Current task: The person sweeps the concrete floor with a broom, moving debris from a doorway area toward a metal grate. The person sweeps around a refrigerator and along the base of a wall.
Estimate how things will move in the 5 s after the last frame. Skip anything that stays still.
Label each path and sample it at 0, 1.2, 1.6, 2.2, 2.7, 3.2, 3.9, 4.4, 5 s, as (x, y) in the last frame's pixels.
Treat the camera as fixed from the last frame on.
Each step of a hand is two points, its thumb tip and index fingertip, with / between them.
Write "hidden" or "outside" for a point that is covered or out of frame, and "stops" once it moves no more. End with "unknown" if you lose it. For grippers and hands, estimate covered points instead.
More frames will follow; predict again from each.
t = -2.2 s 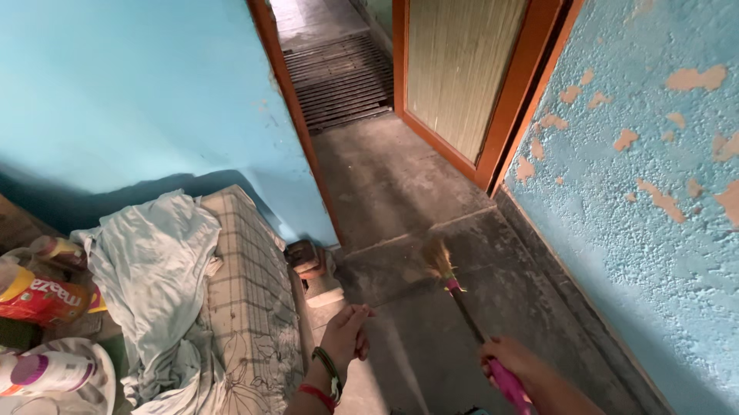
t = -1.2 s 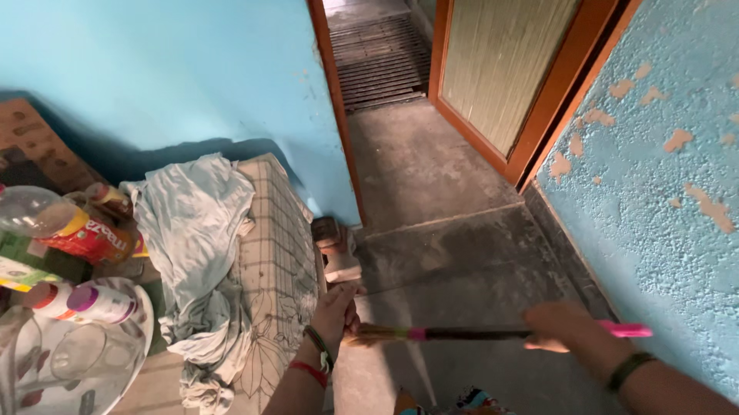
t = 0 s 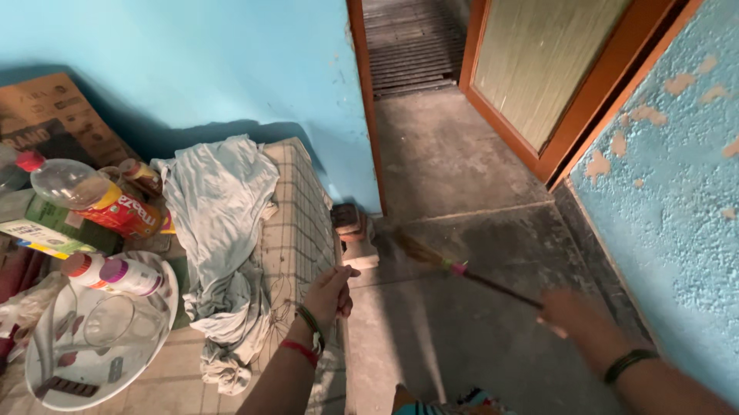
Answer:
grass broom with pink handle: (487, 282) (450, 312) (481, 307) (466, 323) (491, 315) (488, 312) (469, 280) (471, 274) (498, 275)
left hand: (347, 268)/(357, 276) (356, 265)/(366, 274) (345, 273)/(354, 281) (361, 263)/(372, 272) (346, 268)/(355, 278) (376, 252)/(384, 262) (351, 253)/(362, 261) (362, 249)/(373, 258) (388, 241)/(399, 252)
right hand: (537, 317)/(551, 310) (508, 335)/(514, 329) (540, 335)/(548, 325) (528, 349)/(533, 338) (549, 346)/(559, 342) (552, 337)/(562, 330) (514, 315)/(527, 313) (519, 307)/(527, 301) (561, 307)/(567, 298)

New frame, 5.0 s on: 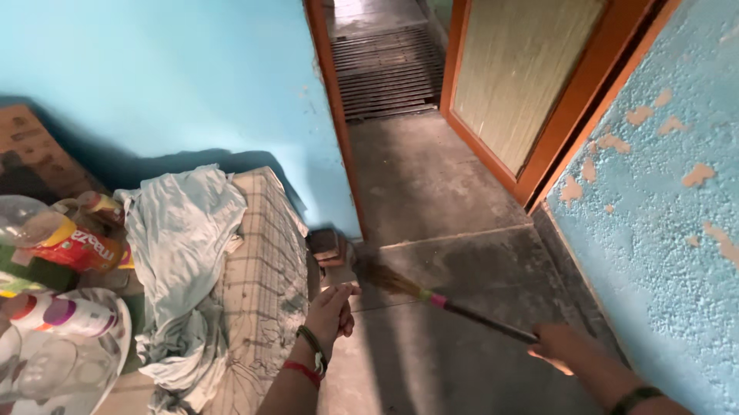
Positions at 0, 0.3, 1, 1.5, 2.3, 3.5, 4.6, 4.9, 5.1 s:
grass broom with pink handle: (468, 315) (490, 301) (536, 292) (560, 289) (497, 337) (472, 339) (528, 299) (524, 300) (493, 302)
left hand: (346, 285)/(358, 296) (368, 294)/(377, 301) (426, 317)/(435, 324) (417, 326)/(427, 330) (362, 398)/(377, 397) outside (368, 394)/(382, 399) (402, 375)/(415, 379) (416, 367)/(428, 369)
right hand: (530, 350)/(536, 340) (542, 334)/(555, 333) (611, 302)/(606, 296) (637, 289)/(626, 280) (472, 350)/(474, 354) (480, 360)/(484, 365) (535, 339)/(537, 337) (532, 326)/(535, 333) (509, 331)/(513, 328)

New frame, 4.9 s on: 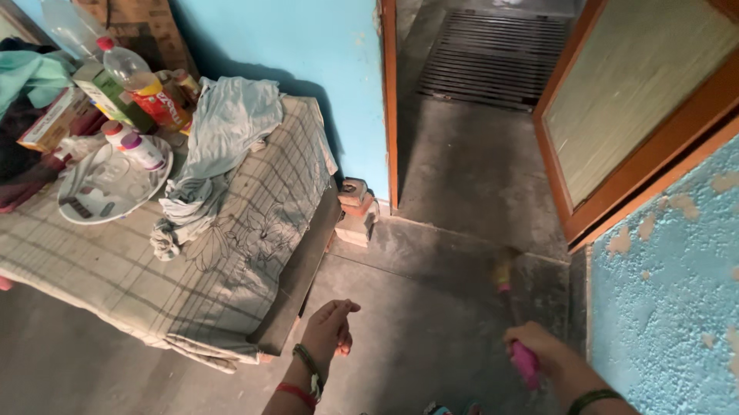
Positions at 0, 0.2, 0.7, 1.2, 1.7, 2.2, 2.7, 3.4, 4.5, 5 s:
grass broom with pink handle: (509, 309) (477, 299) (478, 310) (451, 310) (479, 304) (495, 289) (547, 253) (491, 293) (535, 261) (494, 272)
left hand: (347, 300)/(359, 311) (362, 300)/(373, 309) (334, 308)/(345, 316) (303, 316)/(316, 328) (324, 300)/(335, 309) (412, 289)/(422, 296) (430, 299)/(441, 305) (408, 305)/(418, 312) (417, 295)/(426, 301) (406, 292)/(416, 301)
right hand: (505, 336)/(506, 343) (480, 329)/(486, 329) (483, 354)/(490, 346) (455, 344)/(461, 340) (486, 331)/(489, 341) (549, 326)/(536, 305) (586, 294)/(577, 270) (534, 317)/(525, 304) (559, 309)/(562, 310) (501, 287)/(504, 290)

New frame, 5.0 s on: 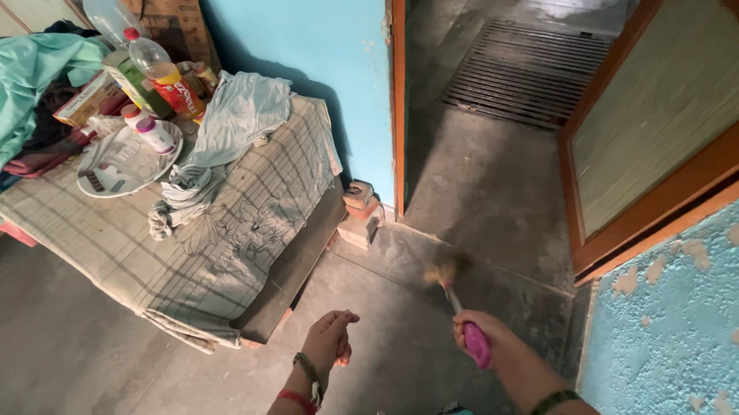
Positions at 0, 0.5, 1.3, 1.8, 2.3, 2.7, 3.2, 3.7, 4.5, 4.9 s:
grass broom with pink handle: (454, 301) (440, 306) (498, 314) (441, 301) (453, 313) (429, 298) (421, 297) (465, 301) (512, 312) (450, 308)
left hand: (347, 313)/(357, 323) (348, 313)/(359, 324) (350, 301)/(360, 312) (336, 306)/(346, 317) (342, 312)/(353, 322) (346, 314)/(357, 324) (317, 342)/(329, 351) (348, 320)/(359, 331) (364, 310)/(374, 320) (352, 311)/(361, 322)
right hand: (458, 317)/(461, 321) (469, 352)/(473, 329) (497, 362)/(501, 366) (454, 340)/(455, 344) (472, 357)/(478, 344) (454, 348)/(459, 333) (425, 336)/(432, 335) (471, 338)/(478, 341) (494, 354)/(494, 362) (457, 342)/(459, 347)

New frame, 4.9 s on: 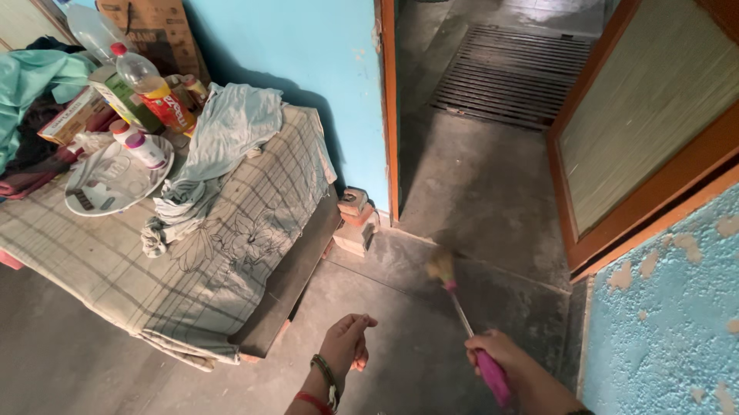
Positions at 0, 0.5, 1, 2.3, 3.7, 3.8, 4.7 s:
grass broom with pink handle: (460, 309) (467, 311) (497, 316) (482, 303) (508, 228) (498, 229) (501, 233)
left hand: (364, 316)/(374, 327) (362, 313)/(372, 324) (363, 309)/(374, 321) (331, 311)/(342, 319) (415, 251)/(424, 258) (411, 252)/(421, 259) (384, 254)/(394, 261)
right hand: (468, 343)/(470, 348) (491, 358)/(498, 339) (480, 325)/(481, 330) (546, 332)/(546, 335) (562, 242)/(573, 247) (550, 245)/(554, 236) (562, 251)/(560, 245)

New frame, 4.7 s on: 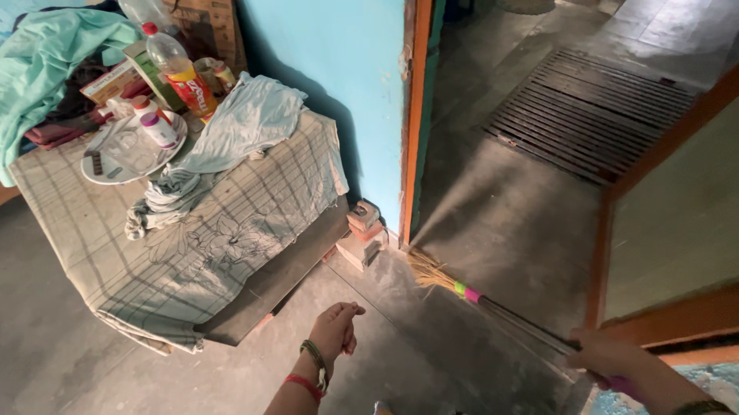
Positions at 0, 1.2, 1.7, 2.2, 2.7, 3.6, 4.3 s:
grass broom with pink handle: (501, 312) (513, 313) (506, 313) (534, 318) (521, 313) (561, 280) (573, 266)
left hand: (353, 305)/(363, 315) (378, 298)/(386, 307) (381, 297)/(390, 307) (394, 295)/(402, 305) (398, 291)/(405, 301) (412, 290)/(419, 299) (413, 285)/(420, 293)
right hand: (564, 361)/(566, 351) (566, 357)/(569, 354) (544, 358)/(552, 362) (582, 369)/(587, 359) (589, 354)/(595, 339) (676, 317)/(680, 309) (691, 313)/(693, 301)

